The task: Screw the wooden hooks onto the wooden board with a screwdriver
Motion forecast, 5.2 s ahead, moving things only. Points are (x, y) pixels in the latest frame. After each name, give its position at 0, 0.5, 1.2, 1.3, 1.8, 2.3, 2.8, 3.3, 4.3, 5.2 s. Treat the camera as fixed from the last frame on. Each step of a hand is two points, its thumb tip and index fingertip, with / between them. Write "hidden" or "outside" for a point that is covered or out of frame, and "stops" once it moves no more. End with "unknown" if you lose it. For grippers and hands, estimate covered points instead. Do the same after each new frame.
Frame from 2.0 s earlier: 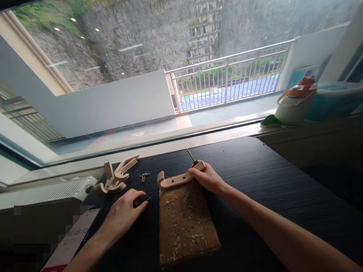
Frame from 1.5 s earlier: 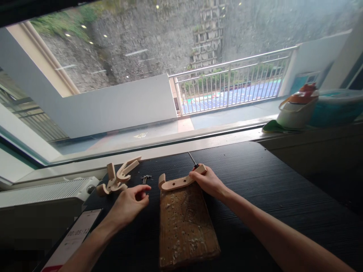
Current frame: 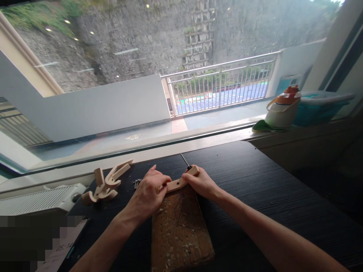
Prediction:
black-handled screwdriver: (189, 166) (189, 167) (189, 166) (188, 167) (189, 168) (188, 169) (189, 169) (194, 159) (173, 180) (164, 182)
left hand: (167, 184)/(172, 187) (169, 184)/(171, 187) (164, 185)/(168, 189) (164, 185)/(168, 189) (165, 187)/(170, 190) (166, 187)/(171, 191) (166, 186)/(172, 188) (164, 186)/(173, 181) (163, 187)/(172, 177) (163, 188)/(171, 184)
right hand: (184, 176)/(187, 178) (184, 176)/(187, 178) (184, 176)/(187, 178) (185, 176)/(188, 178) (186, 176)/(192, 180) (186, 177)/(192, 181) (186, 176)/(191, 181) (193, 162)/(194, 164) (176, 181)/(180, 186) (175, 181)/(172, 188)

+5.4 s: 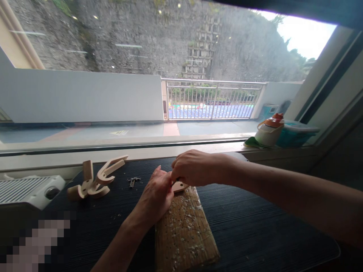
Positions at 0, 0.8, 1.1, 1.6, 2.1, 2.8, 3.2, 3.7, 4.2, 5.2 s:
black-handled screwdriver: (175, 181) (171, 179) (170, 179) (169, 179) (169, 178) (169, 171) (169, 177) (168, 172) (170, 171) (169, 174)
left hand: (167, 188)/(177, 185) (168, 188)/(173, 168) (171, 186)/(172, 172) (172, 189)/(171, 183) stops
right hand: (183, 178)/(177, 186) (173, 178)/(169, 172) (172, 180)/(172, 179) (169, 181)/(171, 178) (168, 183)/(170, 176) (175, 175)/(170, 169) (171, 172)/(172, 170) (175, 168)/(171, 172) (175, 174)/(170, 170) (173, 175)/(172, 173)

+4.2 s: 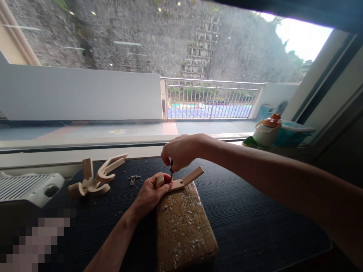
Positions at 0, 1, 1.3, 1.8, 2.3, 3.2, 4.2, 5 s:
black-handled screwdriver: (171, 168) (170, 172) (171, 174) (170, 172) (171, 176) (171, 172) (168, 165) (171, 165)
right hand: (176, 172)/(171, 168) (174, 173)/(173, 171) (174, 175)/(170, 170) (175, 175)/(173, 171) (171, 176)/(171, 174) (173, 171)/(172, 171) (169, 162)/(160, 160) (173, 158)/(161, 154)

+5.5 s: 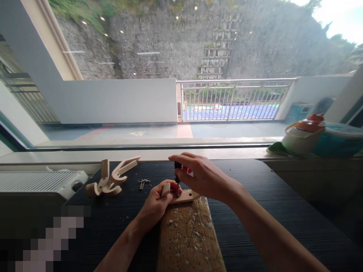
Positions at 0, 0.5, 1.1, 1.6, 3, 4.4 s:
right hand: (178, 171)/(167, 160) (175, 171)/(168, 164) (177, 171)/(168, 163) (179, 169)/(170, 161) (186, 165)/(172, 163) (182, 166)/(173, 164)

